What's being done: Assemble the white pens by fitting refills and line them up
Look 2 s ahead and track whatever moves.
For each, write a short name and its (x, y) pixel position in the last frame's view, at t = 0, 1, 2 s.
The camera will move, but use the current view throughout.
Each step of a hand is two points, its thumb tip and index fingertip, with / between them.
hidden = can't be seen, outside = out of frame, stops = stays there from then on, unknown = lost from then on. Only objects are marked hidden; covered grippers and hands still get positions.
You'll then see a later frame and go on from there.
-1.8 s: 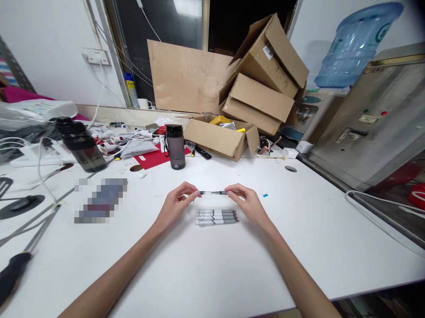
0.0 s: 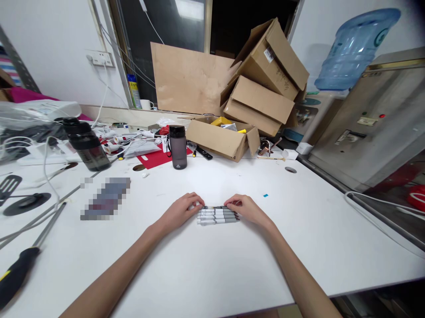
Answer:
white pen with grey cap: (214, 208) (217, 204) (216, 185)
bunch of white pens: (218, 216) (217, 212) (216, 190)
left hand: (203, 204)/(206, 208) (200, 189)/(205, 185) (204, 174)/(208, 174)
right hand: (228, 205)/(225, 207) (231, 188)/(224, 187) (227, 172)/(222, 174)

